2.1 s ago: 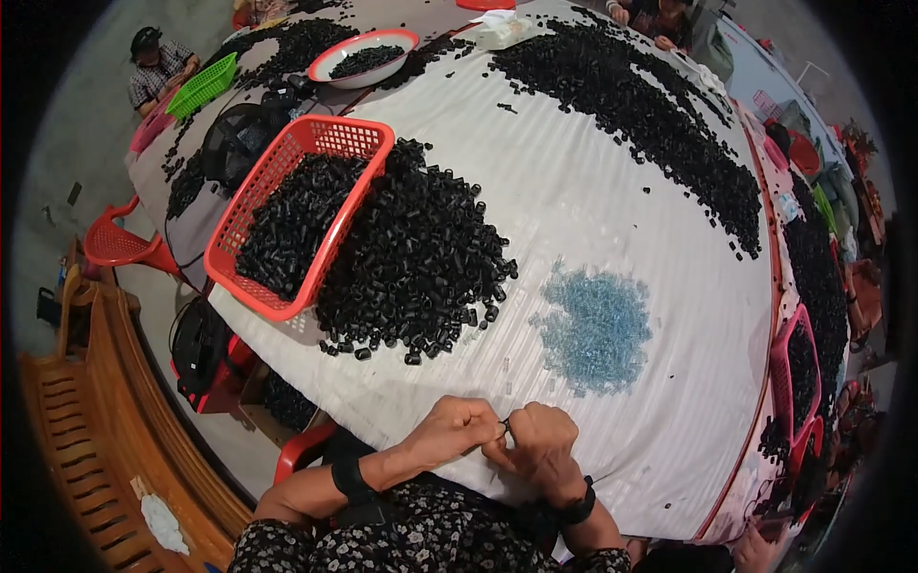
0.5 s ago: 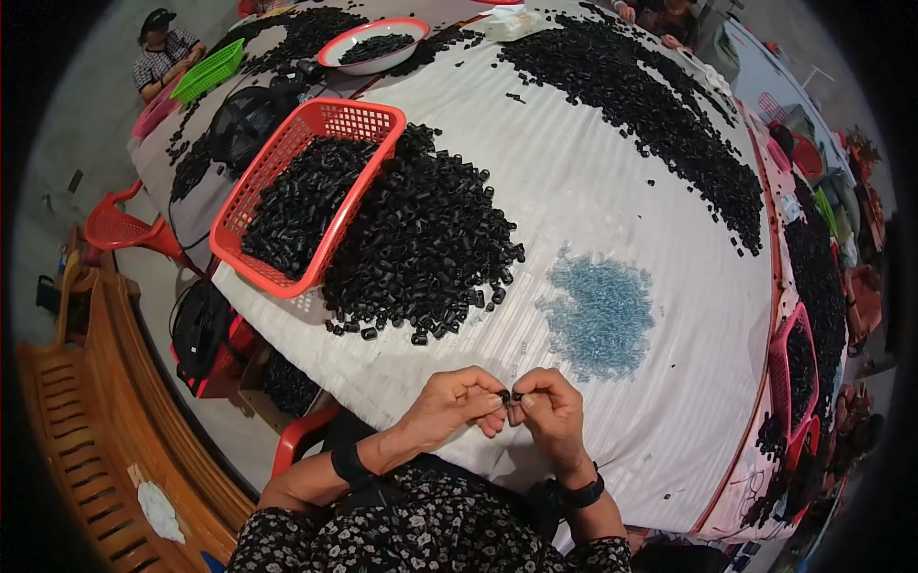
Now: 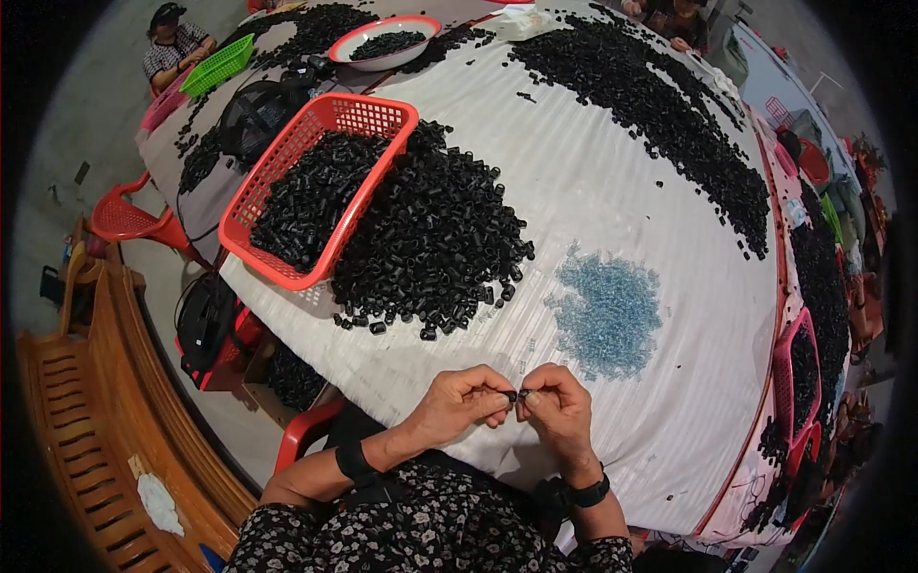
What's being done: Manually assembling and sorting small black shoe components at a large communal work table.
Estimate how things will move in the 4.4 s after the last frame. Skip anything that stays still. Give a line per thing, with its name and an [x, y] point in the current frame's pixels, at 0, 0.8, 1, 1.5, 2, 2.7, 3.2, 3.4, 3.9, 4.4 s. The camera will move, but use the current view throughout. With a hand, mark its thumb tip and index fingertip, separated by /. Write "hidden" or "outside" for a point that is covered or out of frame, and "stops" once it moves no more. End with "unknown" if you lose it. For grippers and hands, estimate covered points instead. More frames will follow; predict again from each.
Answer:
right hand: [529, 396]/[527, 384] [518, 401]/[518, 396] [519, 401]/[518, 396] [518, 399]/[516, 391] [513, 401]/[512, 391] [495, 410]/[526, 402] [501, 410]/[532, 414] [503, 411]/[531, 415] [493, 407]/[526, 410] [500, 403]/[531, 406]

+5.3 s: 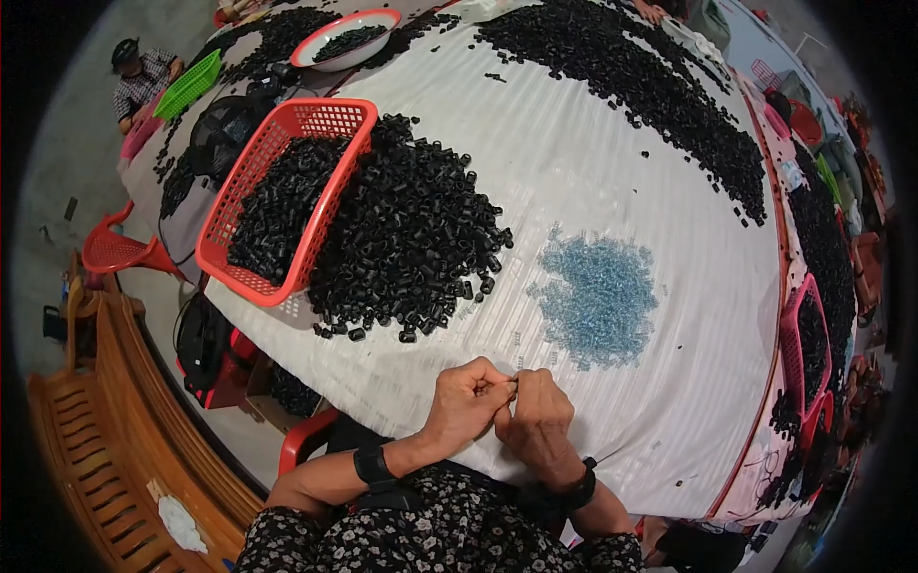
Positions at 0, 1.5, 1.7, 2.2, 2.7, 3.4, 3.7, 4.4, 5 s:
left hand: [511, 385]/[508, 388] [498, 382]/[501, 377] [494, 383]/[498, 379] [492, 389]/[500, 381] [496, 392]/[502, 385] [495, 393]/[491, 391] [498, 388]/[492, 389] [501, 383]/[492, 392] [499, 375]/[496, 381]
right hand: [508, 394]/[519, 394] [511, 386]/[506, 372] [521, 381]/[516, 369] [517, 387]/[512, 375] [514, 394]/[514, 381] [510, 390]/[504, 381] [495, 410]/[498, 375] [493, 400]/[500, 374] [499, 388]/[506, 367]

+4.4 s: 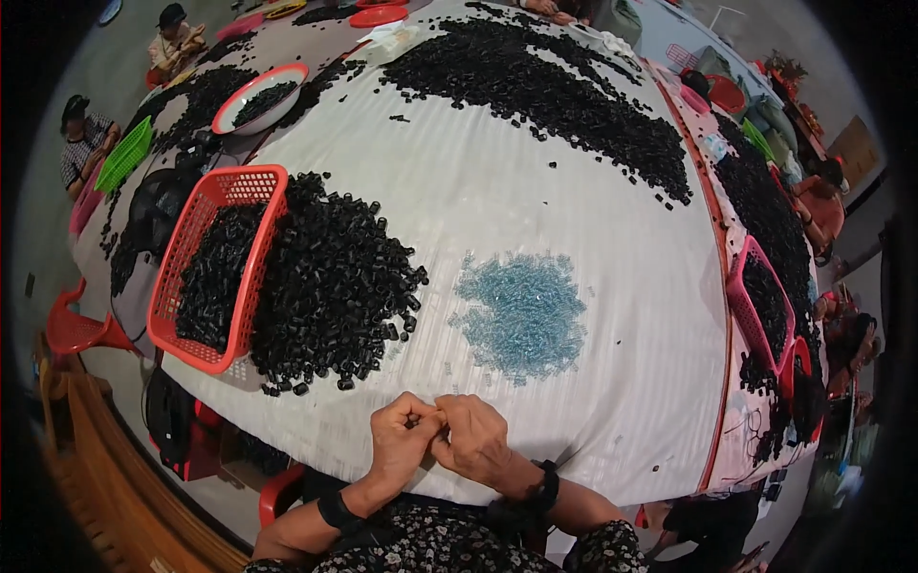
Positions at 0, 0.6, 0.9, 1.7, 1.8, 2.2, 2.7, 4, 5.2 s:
small black plastic cap: hidden hidden hidden [413, 438] [405, 440] [401, 451] [392, 442] [402, 438] [401, 436]
small black plastic sleeve: hidden hidden [435, 401] [506, 362] [533, 358] [511, 369] hidden hidden [443, 273]
left hand: [443, 412]/[436, 422] [440, 404]/[437, 411] [426, 398]/[425, 398] [410, 436]/[423, 432] [399, 437]/[410, 434] [393, 447]/[400, 443] [386, 441]/[394, 435] stops
right hand: [440, 429]/[439, 404] [442, 417]/[442, 396] [435, 410]/[437, 393] [503, 369]/[501, 355] [529, 364]/[529, 352] [508, 375]/[516, 371] [479, 380]/[480, 378] [427, 315]/[428, 304] [427, 338]/[426, 333]

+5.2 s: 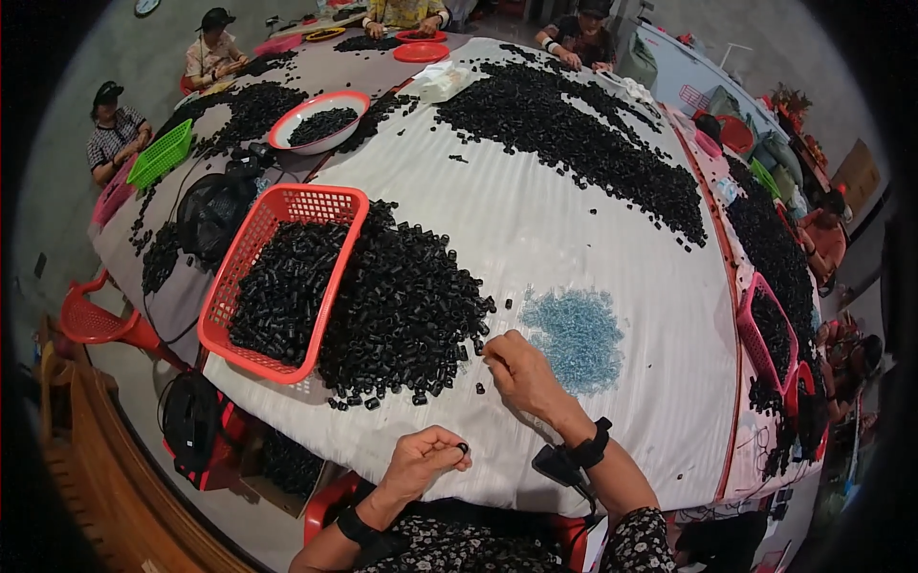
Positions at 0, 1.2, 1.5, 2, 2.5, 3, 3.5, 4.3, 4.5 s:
small black plastic cap: [463, 448] [477, 435] [481, 437] [486, 438] [481, 440] [477, 441] [472, 443] [426, 413] [314, 352]
small black plastic sleeve: [479, 388] [495, 427] [488, 435] [492, 436] [487, 435] [483, 435] [478, 434] [427, 407] [316, 347]
left hand: [456, 451]/[462, 447] [471, 439]/[475, 430] [478, 444]/[478, 435] [485, 444]/[481, 436] [479, 445]/[470, 447] [473, 442]/[472, 436] [474, 449]/[479, 423] [429, 426]/[422, 399] [328, 367]/[310, 335]
right hand: [493, 360]/[492, 355] [499, 429]/[497, 419] [492, 440]/[492, 429] [498, 448]/[493, 429] [476, 461]/[474, 432] [470, 458]/[472, 433] [545, 433]/[549, 422] [553, 421]/[558, 422] [547, 420]/[553, 419]

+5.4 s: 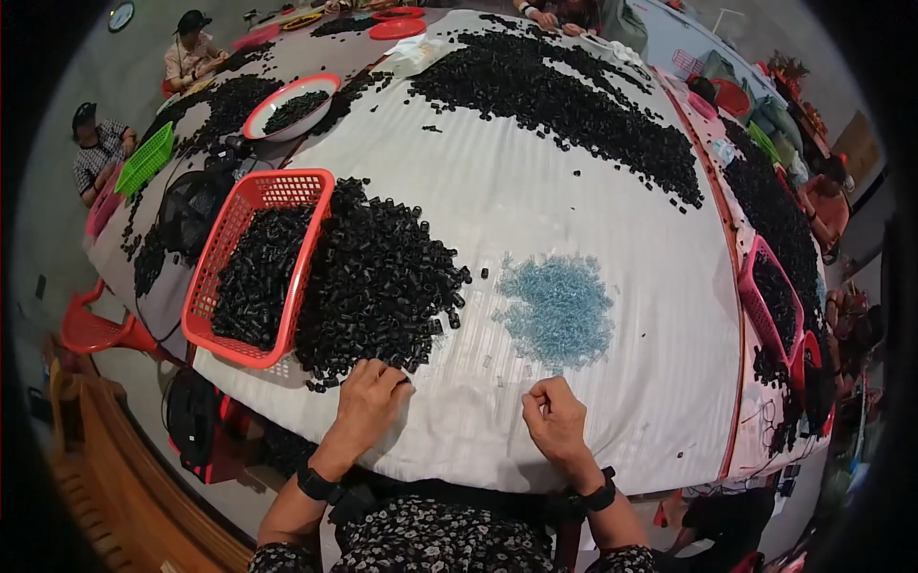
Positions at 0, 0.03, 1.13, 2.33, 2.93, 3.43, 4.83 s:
left hand: [399, 386]/[400, 375] [400, 387]/[401, 375] [417, 372]/[420, 361] outside outside [444, 456]/[425, 459] [382, 400]/[373, 407]

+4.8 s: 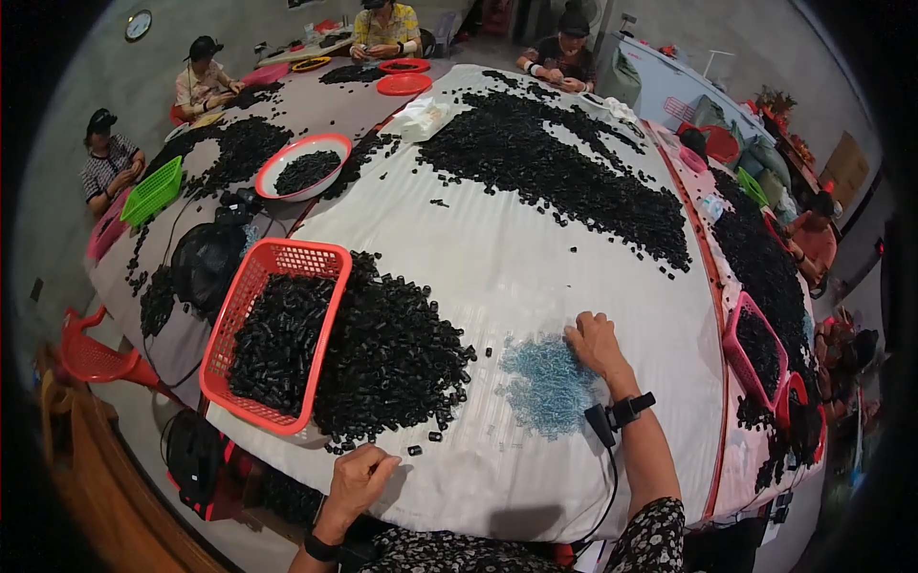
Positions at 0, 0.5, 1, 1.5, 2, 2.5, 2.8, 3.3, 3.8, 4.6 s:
left hand: [395, 460]/[386, 466] [397, 456]/[388, 460] [385, 449]/[376, 455] [392, 453]/[383, 455] [408, 441]/[415, 437] [433, 429]/[442, 422] [433, 422]/[440, 415] [433, 413]/[438, 404] [414, 416]/[417, 410] [448, 422]/[449, 419]
right hand: [568, 331]/[580, 326] [516, 338]/[523, 326] [522, 416]/[525, 409] [502, 452]/[504, 449] [506, 472]/[503, 469] [500, 480]/[502, 476] [495, 479]/[499, 476] [517, 468]/[516, 463] [521, 458]/[521, 448] [488, 467]/[487, 465]

